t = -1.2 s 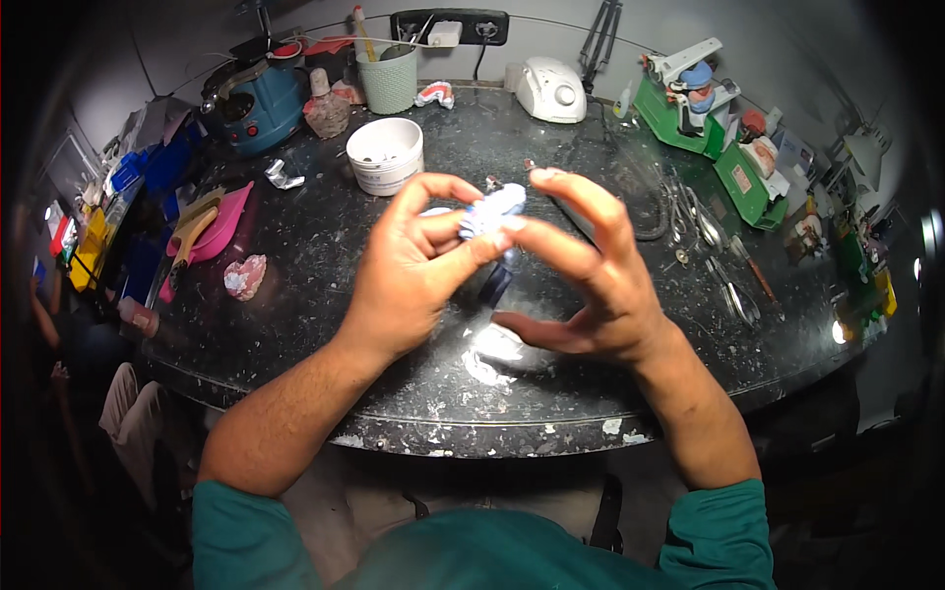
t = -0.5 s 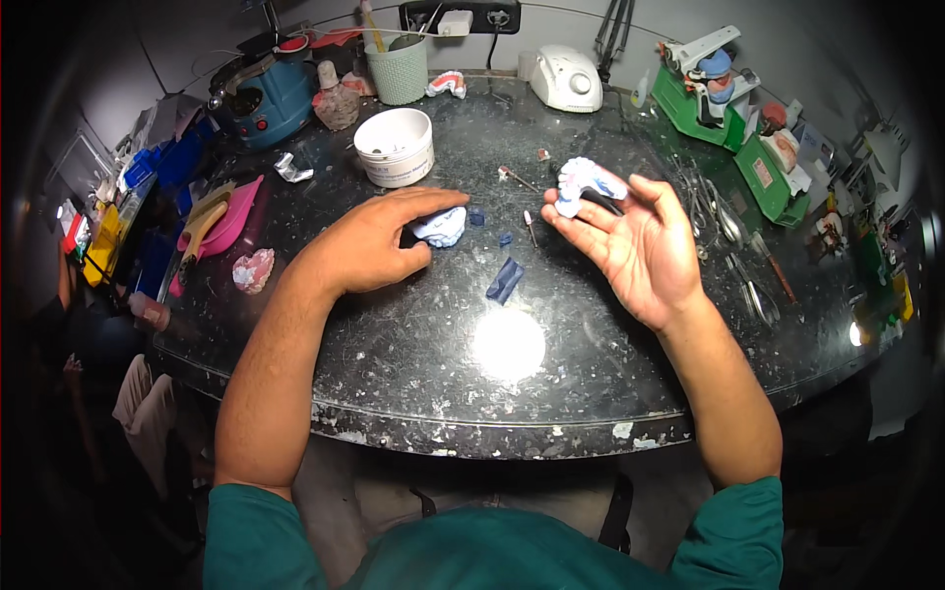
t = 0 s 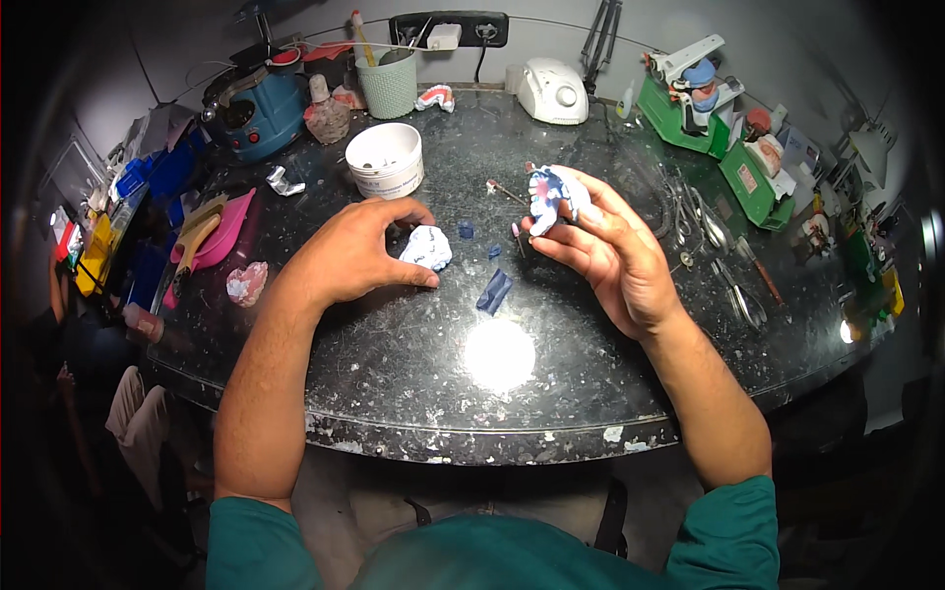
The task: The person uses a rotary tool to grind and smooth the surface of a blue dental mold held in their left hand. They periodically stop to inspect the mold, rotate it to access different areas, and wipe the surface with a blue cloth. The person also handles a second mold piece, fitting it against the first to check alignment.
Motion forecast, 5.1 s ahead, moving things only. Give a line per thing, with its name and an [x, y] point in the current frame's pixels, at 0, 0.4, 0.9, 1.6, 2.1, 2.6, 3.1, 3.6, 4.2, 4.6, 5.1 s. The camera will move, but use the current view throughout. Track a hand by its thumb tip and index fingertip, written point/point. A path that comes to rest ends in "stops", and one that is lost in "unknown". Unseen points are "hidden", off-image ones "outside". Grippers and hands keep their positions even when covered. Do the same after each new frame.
blue lower dental mold with pink gum section: [555, 196] [532, 233] [526, 247] [518, 244] [534, 286] [535, 308] [537, 283] [526, 282] [449, 201] [463, 215] [464, 254]
blue upper dental mold: [425, 248] [477, 202] [499, 232] [500, 234] [528, 246] [529, 265] [529, 244] [527, 247] [443, 167] [456, 176] [462, 236]
small piece of blue articulating paper: [465, 230] hidden hidden hidden hidden hidden hidden hidden hidden hidden [526, 237]
left hand: [430, 286]/[430, 223] [463, 211]/[482, 167] [488, 255]/[506, 186] [515, 277]/[503, 207] [517, 320]/[515, 212] [509, 338]/[503, 223] [522, 326]/[505, 223] [497, 304]/[513, 219] [435, 213]/[427, 148] [458, 239]/[434, 161] [461, 279]/[487, 225]
right hand: [587, 203]/[557, 173] [520, 298]/[559, 197] [522, 300]/[543, 196] [530, 283]/[521, 213] [541, 320]/[558, 217] [539, 351]/[566, 239] [543, 315]/[555, 216] [538, 319]/[552, 220] [471, 228]/[475, 215] [521, 208]/[522, 205] [535, 223]/[527, 220]

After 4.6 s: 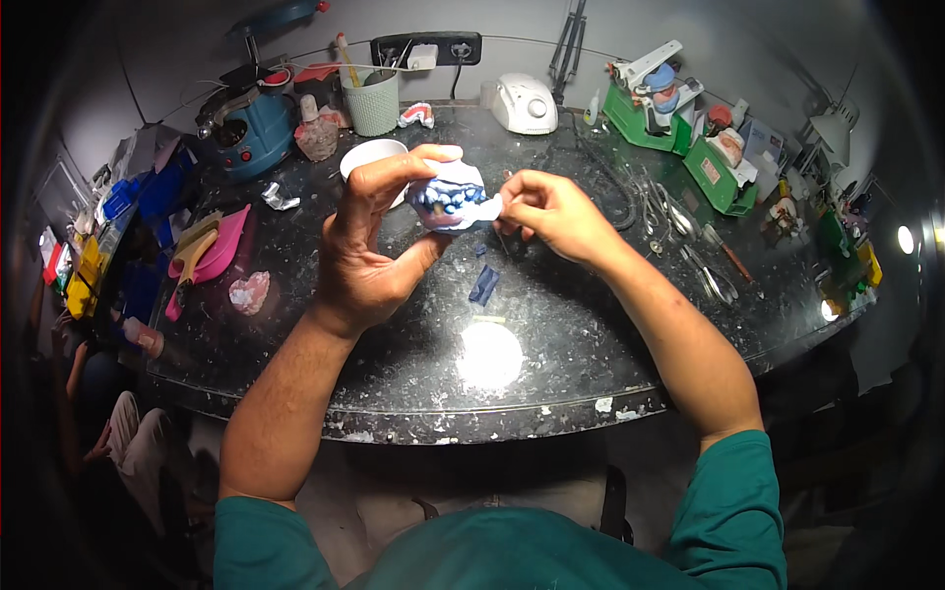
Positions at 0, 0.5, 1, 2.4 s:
blue lower dental mold with pink gum section: [456, 214] [452, 255] [429, 284] [446, 275]
blue upper dental mold: [449, 181] [450, 239] [426, 269] [447, 256]
small piece of blue articulating paper: hidden [502, 236] [483, 252] [464, 266]
left hand: [451, 237]/[433, 169] [451, 278]/[471, 228] [409, 304]/[445, 239] [439, 264]/[456, 226]
right hand: [500, 212]/[500, 210] [513, 224]/[506, 223] [496, 250]/[493, 248] [475, 259]/[481, 251]

